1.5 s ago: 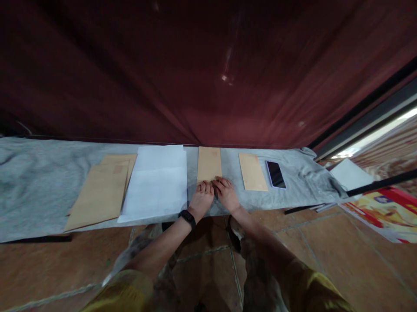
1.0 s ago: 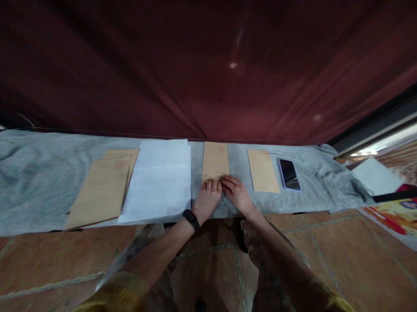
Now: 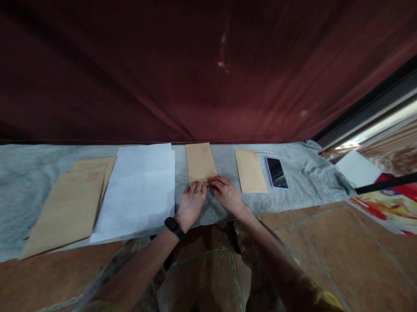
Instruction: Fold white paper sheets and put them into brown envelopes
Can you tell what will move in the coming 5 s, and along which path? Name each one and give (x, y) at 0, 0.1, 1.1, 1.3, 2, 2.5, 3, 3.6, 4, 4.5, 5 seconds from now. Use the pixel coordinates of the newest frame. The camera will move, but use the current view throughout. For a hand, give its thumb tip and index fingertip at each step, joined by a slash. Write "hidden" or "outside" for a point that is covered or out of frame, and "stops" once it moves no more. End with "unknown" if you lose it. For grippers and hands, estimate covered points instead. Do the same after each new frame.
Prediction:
left hand: (199, 193)/(203, 191) (200, 193)/(203, 191) (200, 198)/(208, 186) (206, 202)/(213, 189) (211, 203)/(210, 190) (206, 204)/(211, 193) (208, 202)/(203, 186) (210, 204)/(199, 188) (209, 204)/(197, 188) (205, 202)/(203, 185) (208, 202)/(201, 186)
right hand: (213, 190)/(208, 185) (213, 190)/(208, 186) (213, 185)/(210, 186) (213, 185)/(210, 186) (213, 184)/(210, 182) (200, 195)/(195, 185) (206, 200)/(204, 186) (217, 198)/(215, 183) (214, 197)/(211, 183) (204, 201)/(201, 186) (207, 198)/(206, 185)

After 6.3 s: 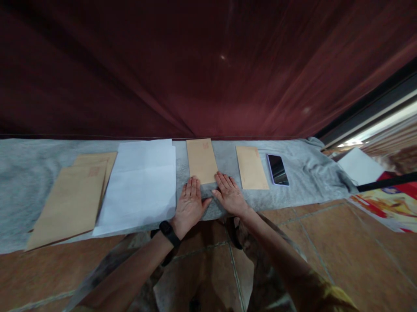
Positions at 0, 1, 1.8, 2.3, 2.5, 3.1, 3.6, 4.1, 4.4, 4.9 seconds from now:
left hand: (209, 198)/(199, 181) (206, 198)/(198, 182) (203, 193)/(198, 180) (199, 190)/(198, 178) (199, 190)/(198, 179) (201, 191)/(197, 178) (203, 192)/(198, 178) (208, 199)/(205, 183) stops
right hand: (213, 192)/(215, 176) (205, 193)/(206, 177) (209, 188)/(211, 176) (216, 179)/(215, 173) (218, 179)/(217, 174) (219, 179)/(219, 176) (206, 179)/(207, 168) (206, 178)/(209, 168) (208, 178)/(209, 168) (214, 178)/(214, 169)

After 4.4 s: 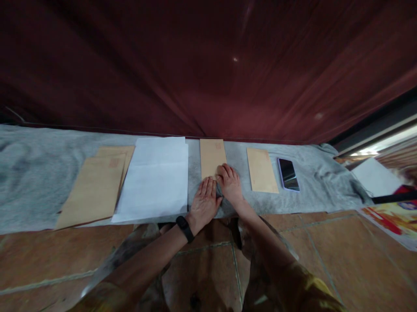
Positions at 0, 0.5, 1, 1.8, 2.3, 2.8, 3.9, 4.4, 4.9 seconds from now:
left hand: (219, 198)/(215, 182) (218, 198)/(209, 181) (214, 188)/(213, 178) (217, 176)/(205, 165) (210, 177)/(204, 167) (208, 179)/(205, 167) (218, 179)/(216, 166) (211, 178)/(210, 166) (205, 177)/(200, 165)
right hand: (219, 177)/(220, 167) (224, 177)/(224, 168) (225, 176)/(224, 168) (225, 176)/(225, 167) (227, 175)/(225, 167) (217, 177)/(224, 165) (224, 176)/(223, 167) (226, 177)/(223, 167) (230, 177)/(228, 167)

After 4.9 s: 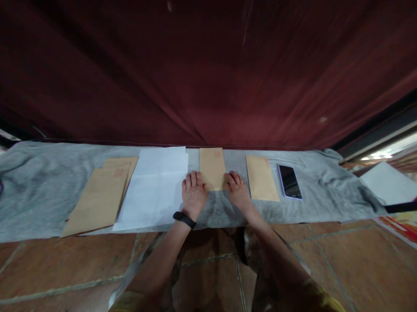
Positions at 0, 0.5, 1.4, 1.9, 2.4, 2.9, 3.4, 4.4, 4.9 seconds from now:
small brown envelope: (212, 169) (213, 167) (214, 161) (218, 161) (215, 166) (213, 170) stops
left hand: (204, 185)/(199, 174) (204, 188)/(198, 173) (213, 177)/(212, 173) (219, 183)/(218, 182) (210, 189)/(214, 183) (202, 189)/(204, 179) (230, 204)/(225, 187) (221, 205)/(211, 186) (212, 195)/(205, 183)
right hand: (229, 185)/(227, 175) (217, 190)/(211, 185) (222, 185)/(218, 176) (228, 178)/(228, 180) (228, 180)/(229, 182) (227, 185)/(226, 185) stops

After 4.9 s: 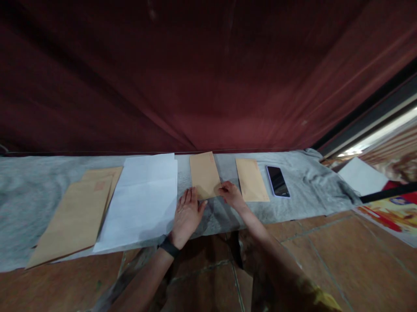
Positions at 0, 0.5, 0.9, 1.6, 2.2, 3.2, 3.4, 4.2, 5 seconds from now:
small brown envelope: (205, 175) (200, 169) (204, 173) (200, 174) (207, 171) (203, 169) (202, 169) (204, 172) (204, 178)
right hand: (220, 191)/(219, 191) (216, 183)/(217, 185) (220, 180)/(214, 183) (205, 191)/(202, 186) (212, 189)/(212, 182) (209, 195)/(211, 188) (210, 194)/(212, 188) (214, 196)/(213, 190) (216, 195)/(214, 187)

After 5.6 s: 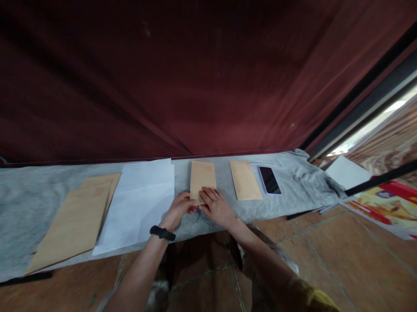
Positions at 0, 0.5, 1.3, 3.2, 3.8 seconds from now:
small brown envelope: (203, 182) (213, 170) (246, 179) (239, 178) (241, 178)
left hand: (200, 202)/(196, 201) (202, 191)/(203, 193) (209, 200)/(208, 201) unknown
right hand: (200, 208)/(198, 194) (222, 187)/(219, 178) (245, 190)/(248, 194) (252, 188)/(251, 190) (255, 188)/(251, 188)

